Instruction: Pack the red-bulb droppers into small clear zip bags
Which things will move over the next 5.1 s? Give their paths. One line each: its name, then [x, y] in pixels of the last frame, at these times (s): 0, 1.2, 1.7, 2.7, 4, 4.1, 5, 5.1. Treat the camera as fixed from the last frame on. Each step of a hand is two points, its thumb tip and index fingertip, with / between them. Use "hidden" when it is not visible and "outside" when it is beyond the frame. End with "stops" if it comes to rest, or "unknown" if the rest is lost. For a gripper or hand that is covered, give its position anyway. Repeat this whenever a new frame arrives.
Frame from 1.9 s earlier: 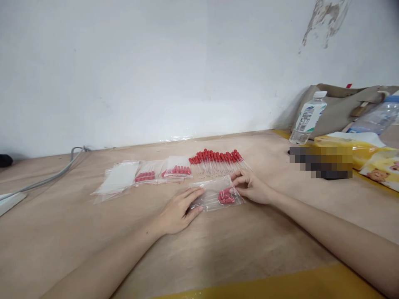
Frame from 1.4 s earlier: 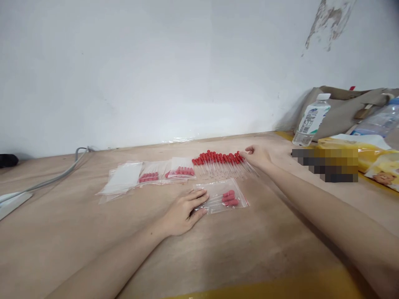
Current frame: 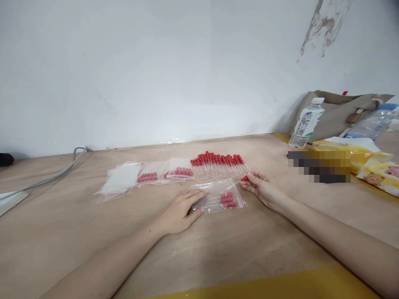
red-bulb dropper: [236, 184] [217, 194] [219, 194] [217, 194] [218, 195] [218, 195] hidden hidden
red-bulb dropper: hidden hidden [246, 165] [246, 159] [232, 186] [231, 187] [218, 191] [215, 192]
right hand: [244, 174]/[248, 176] [230, 186]/[235, 190] [232, 191]/[238, 190] [242, 153]/[247, 157] [240, 185]/[242, 185] [239, 187]/[240, 186] [235, 187]/[231, 188] [236, 188]/[232, 193]

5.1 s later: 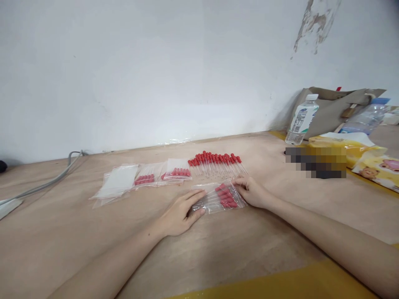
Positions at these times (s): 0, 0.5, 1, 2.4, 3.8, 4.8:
clear zip bag: [218, 197] [221, 199] [219, 183] [158, 173] stops
clear zip bag: hidden hidden hidden [121, 178] [209, 206] [211, 205]
red-bulb dropper: hidden hidden hidden [242, 166] [240, 163] [238, 180]
left hand: [204, 210]/[209, 192] [203, 210]/[209, 194] [199, 193]/[202, 177] [128, 182]/[131, 183] [192, 221]/[200, 207] [194, 220]/[203, 210]
right hand: [234, 187]/[230, 192] [228, 190]/[231, 194] [233, 178]/[225, 176] [236, 191]/[235, 195] [229, 155]/[231, 156] [243, 168]/[243, 168]

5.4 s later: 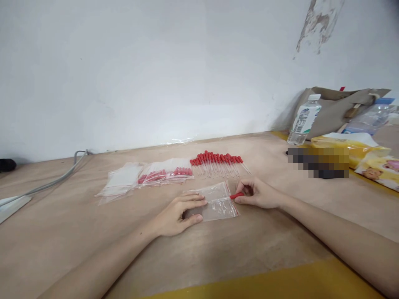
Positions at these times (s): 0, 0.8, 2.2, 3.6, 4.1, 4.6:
red-bulb dropper: [227, 199] [221, 197] [218, 200] [217, 202] stops
red-bulb dropper: hidden hidden [245, 165] [251, 162] [243, 178] [231, 188]
left hand: [201, 218]/[210, 203] [201, 213]/[207, 197] [198, 209]/[202, 203] [199, 213]/[209, 205] stops
right hand: [235, 199]/[240, 197] [230, 198]/[229, 198] [229, 200]/[234, 195] [245, 157]/[244, 156] [241, 175]/[246, 166] [241, 183]/[238, 181]

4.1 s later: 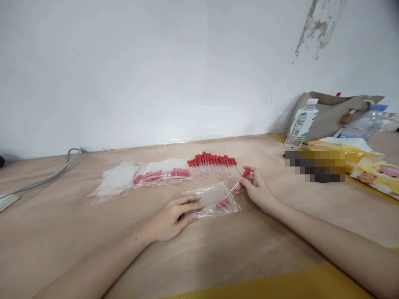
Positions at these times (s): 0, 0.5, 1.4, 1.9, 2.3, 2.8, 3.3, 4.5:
red-bulb dropper: [241, 180] [229, 191] [212, 202] [211, 203] hidden hidden hidden hidden
red-bulb dropper: hidden hidden [238, 168] [237, 167] [241, 162] [240, 178] [236, 183] [212, 203]
right hand: [239, 177]/[244, 168] [239, 185]/[236, 183] [229, 191]/[224, 193] [236, 165]/[239, 160] [234, 160]/[238, 160] [239, 174]/[247, 165] [238, 180]/[241, 175] [226, 193]/[224, 193]

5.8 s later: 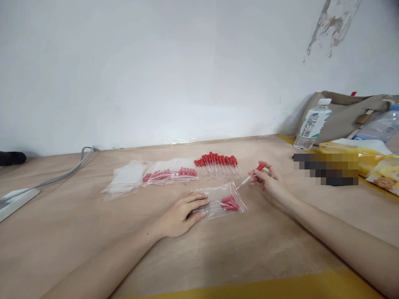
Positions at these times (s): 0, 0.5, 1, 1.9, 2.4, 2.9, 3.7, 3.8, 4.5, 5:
red-bulb dropper: [251, 176] [241, 184] [229, 194] hidden hidden hidden hidden hidden hidden hidden
red-bulb dropper: hidden hidden hidden [239, 167] [242, 171] [246, 177] [226, 191] [223, 191] [220, 191] [217, 192]
right hand: [254, 169]/[259, 163] [243, 183]/[248, 180] [234, 194]/[233, 191] [241, 175]/[241, 174] unknown

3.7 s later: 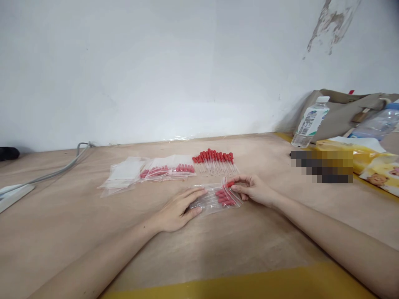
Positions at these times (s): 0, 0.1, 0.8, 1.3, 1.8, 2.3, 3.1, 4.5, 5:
clear zip bag: [216, 197] [216, 197] [215, 197] [215, 197] [215, 196] [215, 195] [217, 197] [171, 167] [171, 167]
clear zip bag: hidden hidden hidden hidden hidden hidden hidden [132, 157] [213, 190]
red-bulb dropper: [223, 187] [221, 188] [217, 187] [215, 188] [215, 188] hidden hidden hidden hidden
left hand: [201, 209]/[209, 191] [201, 209]/[209, 191] [201, 209]/[209, 193] [202, 210]/[210, 194] [202, 210]/[210, 195] [201, 210]/[209, 194] [200, 208]/[208, 193] [125, 162]/[126, 161] [196, 210]/[201, 190]
right hand: [231, 188]/[229, 185] [230, 187]/[226, 184] [226, 187]/[227, 184] [231, 186]/[221, 184] [225, 187]/[230, 193] [227, 188]/[230, 196] [226, 189]/[233, 192] [234, 158]/[235, 158] [229, 155]/[231, 155]

